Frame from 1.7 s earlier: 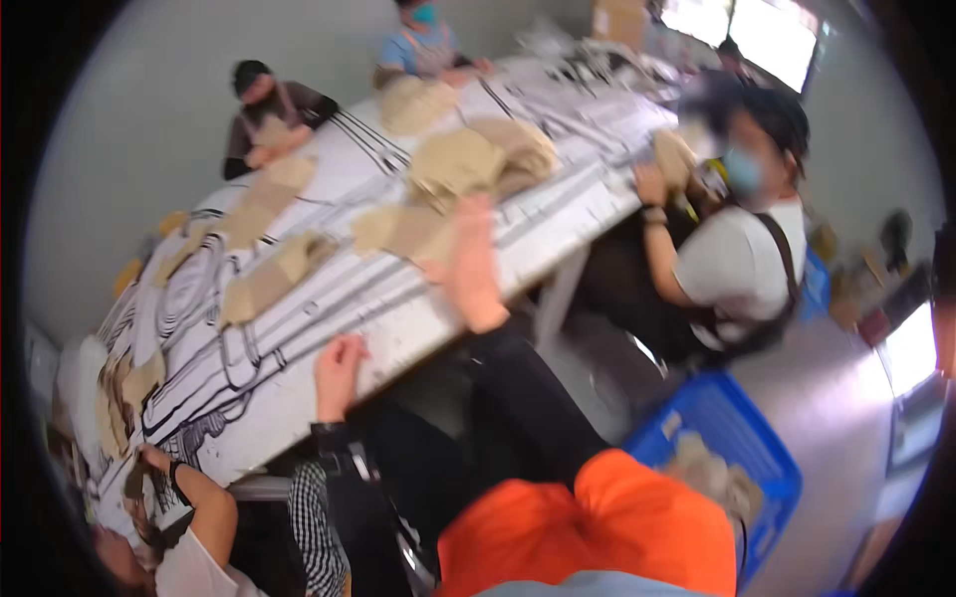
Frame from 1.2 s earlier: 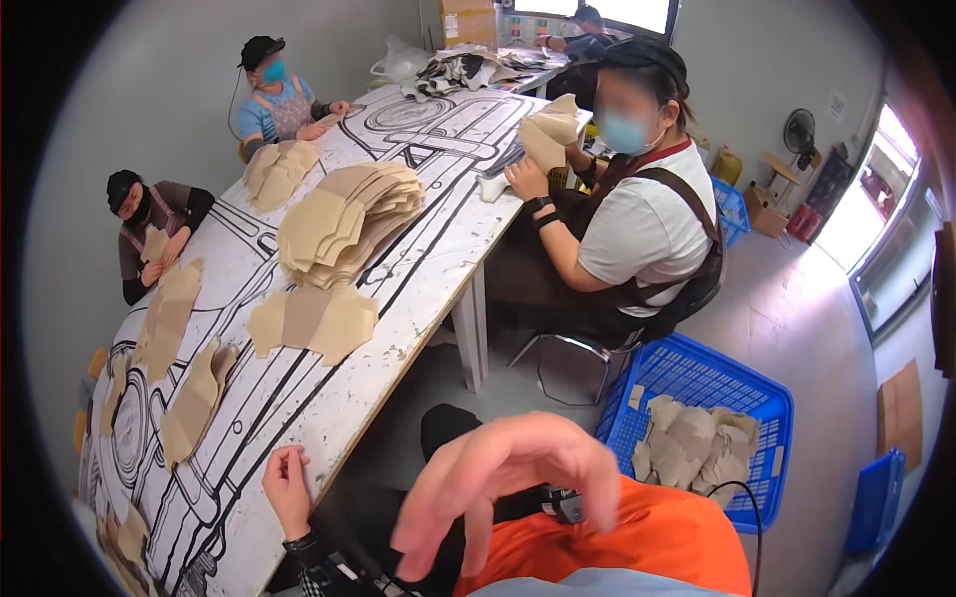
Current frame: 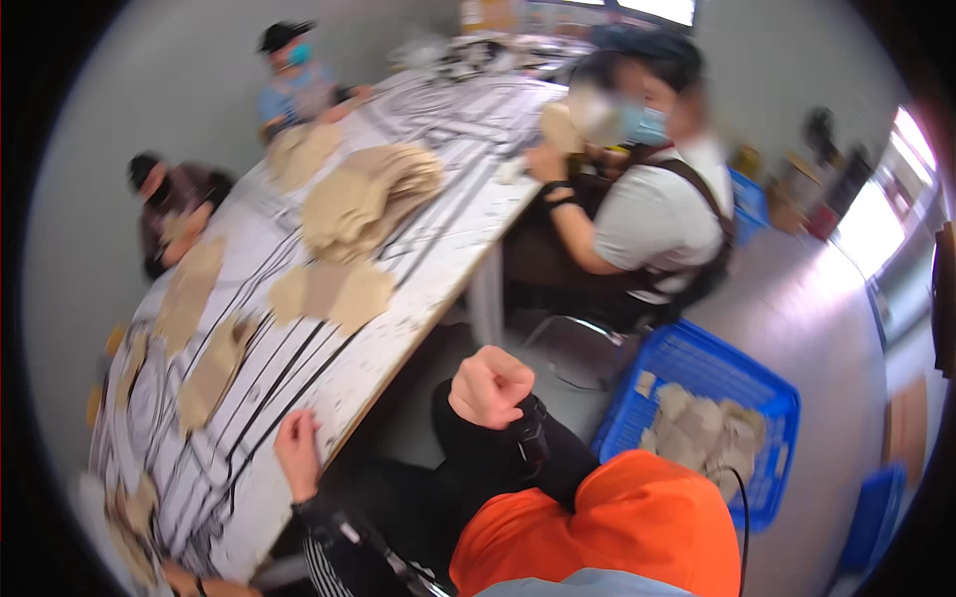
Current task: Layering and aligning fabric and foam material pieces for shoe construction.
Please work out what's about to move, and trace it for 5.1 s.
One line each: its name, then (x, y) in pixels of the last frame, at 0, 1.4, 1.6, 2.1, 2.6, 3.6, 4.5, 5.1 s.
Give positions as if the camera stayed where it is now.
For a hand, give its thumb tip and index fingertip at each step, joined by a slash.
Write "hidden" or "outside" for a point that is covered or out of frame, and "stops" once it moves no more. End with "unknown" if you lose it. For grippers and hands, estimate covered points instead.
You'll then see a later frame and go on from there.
left hand: (302, 420)/(305, 420) (302, 417)/(308, 417) (300, 415)/(305, 415) (298, 421)/(303, 421) (307, 411)/(311, 411) (554, 504)/(610, 465) (407, 376)/(321, 310) unknown
right hand: (492, 403)/(507, 364) (328, 354)/(326, 365) (329, 350)/(334, 364) (427, 291)/(436, 259) (435, 314)/(454, 242) (607, 354)/(592, 369) (543, 412)/(528, 400) (529, 459)/(514, 485)

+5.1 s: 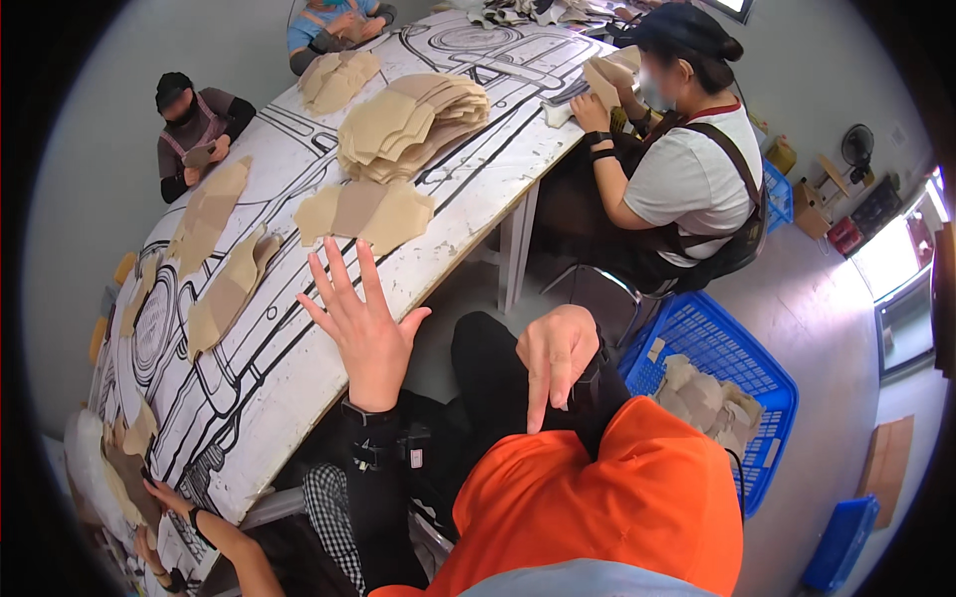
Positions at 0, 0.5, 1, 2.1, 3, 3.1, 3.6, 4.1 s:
right hand: (568, 392)/(556, 414) (568, 505)/(540, 472) (383, 360)/(395, 346) (408, 214)/(415, 197) (405, 215)/(415, 200) (406, 215)/(415, 200) (384, 220)/(384, 201) (351, 288)/(353, 286)

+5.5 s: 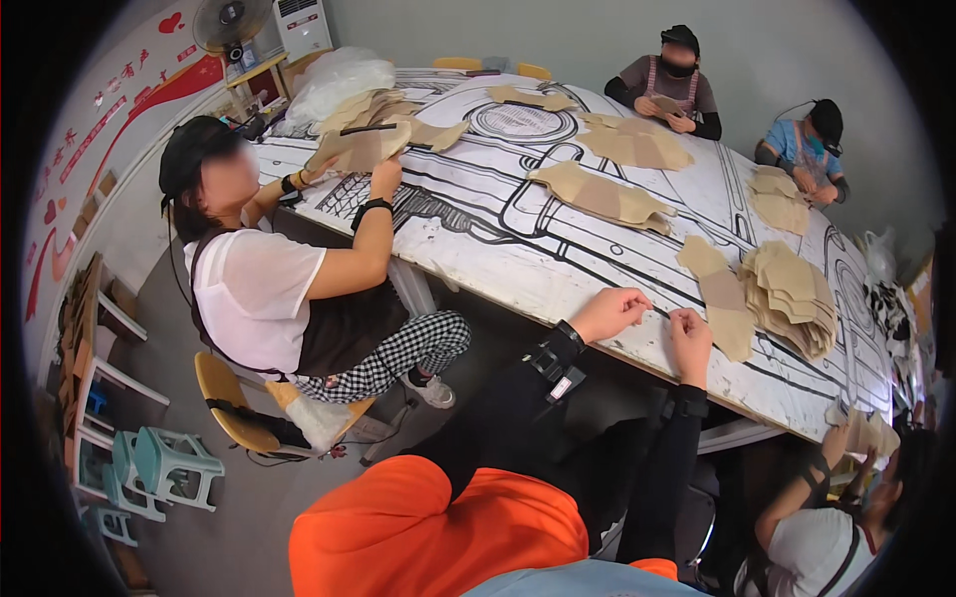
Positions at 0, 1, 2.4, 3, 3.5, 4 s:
left hand: (641, 307)/(647, 309) (644, 295)/(650, 294) (641, 368)/(672, 369) (646, 306)/(655, 251) (553, 111)/(569, 66) unknown
right hand: (673, 315)/(673, 318) (676, 314)/(675, 317) (724, 280)/(692, 303) (587, 408)/(571, 382) (669, 102)/(655, 66) (647, 450)/(646, 411)

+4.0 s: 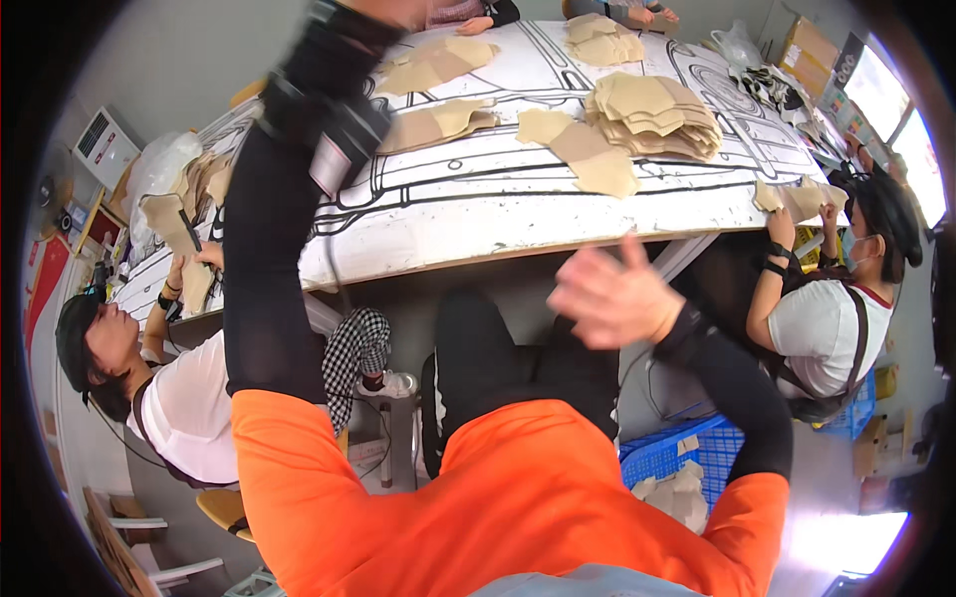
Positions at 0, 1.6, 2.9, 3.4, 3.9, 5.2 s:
right hand: (586, 324)/(556, 293) (326, 313)/(335, 342) (661, 539)/(645, 545) (652, 480)/(662, 477) (679, 425)/(679, 421) (675, 455)/(670, 468)

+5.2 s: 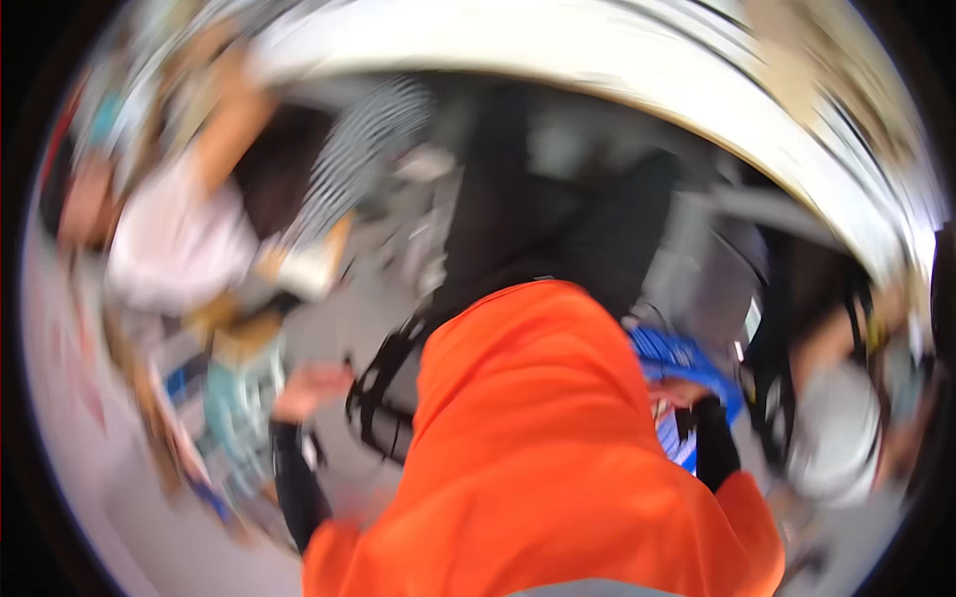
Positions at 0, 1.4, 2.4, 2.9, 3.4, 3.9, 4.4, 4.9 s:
blue plastic basket with fabric pieces: (683, 391) (640, 426) (626, 407) stops
left hand: (346, 382)/(356, 373) (358, 339)/(360, 347) (230, 202)/(243, 192) unknown
right hand: (662, 402)/(650, 407) (605, 515)/(588, 515) (692, 305)/(685, 279) (316, 200)/(324, 213) (461, 70)/(437, 77) (684, 299)/(690, 263) (864, 387)/(889, 336) unknown

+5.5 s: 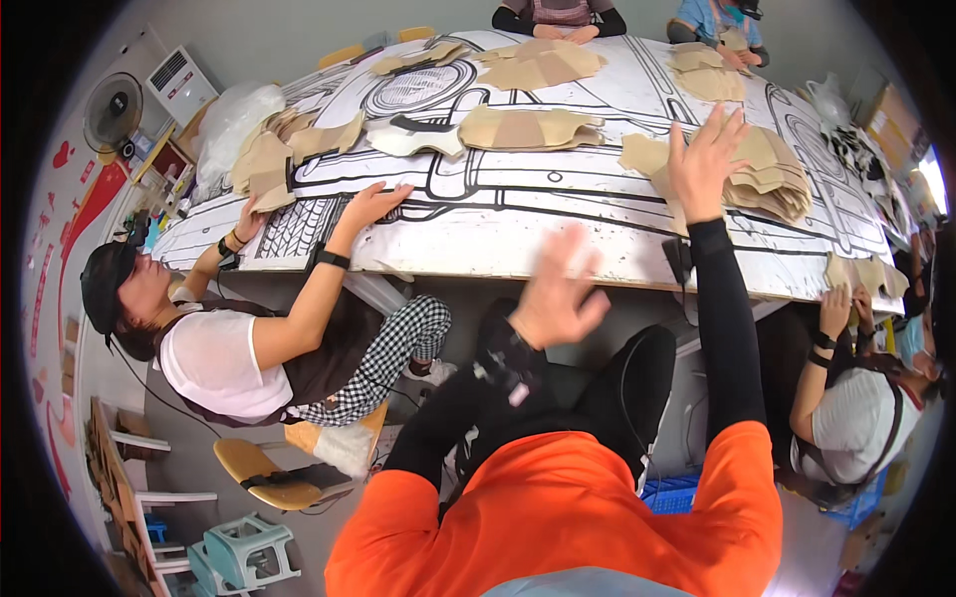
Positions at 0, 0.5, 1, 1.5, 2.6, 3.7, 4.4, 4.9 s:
left hand: (600, 306)/(603, 257) (498, 136)/(582, 156) (582, 412)/(634, 326) (726, 430)/(765, 460) (497, 156)/(505, 173) (520, 176)/(525, 197) (541, 231)/(523, 213) (504, 271)/(506, 226)
right hand: (679, 124)/(716, 103) (619, 342)/(540, 322) (700, 121)/(700, 100) (700, 300)/(618, 259) (699, 188)/(683, 186) (625, 191)/(618, 192) (586, 214)/(611, 211) (571, 257)/(589, 221)

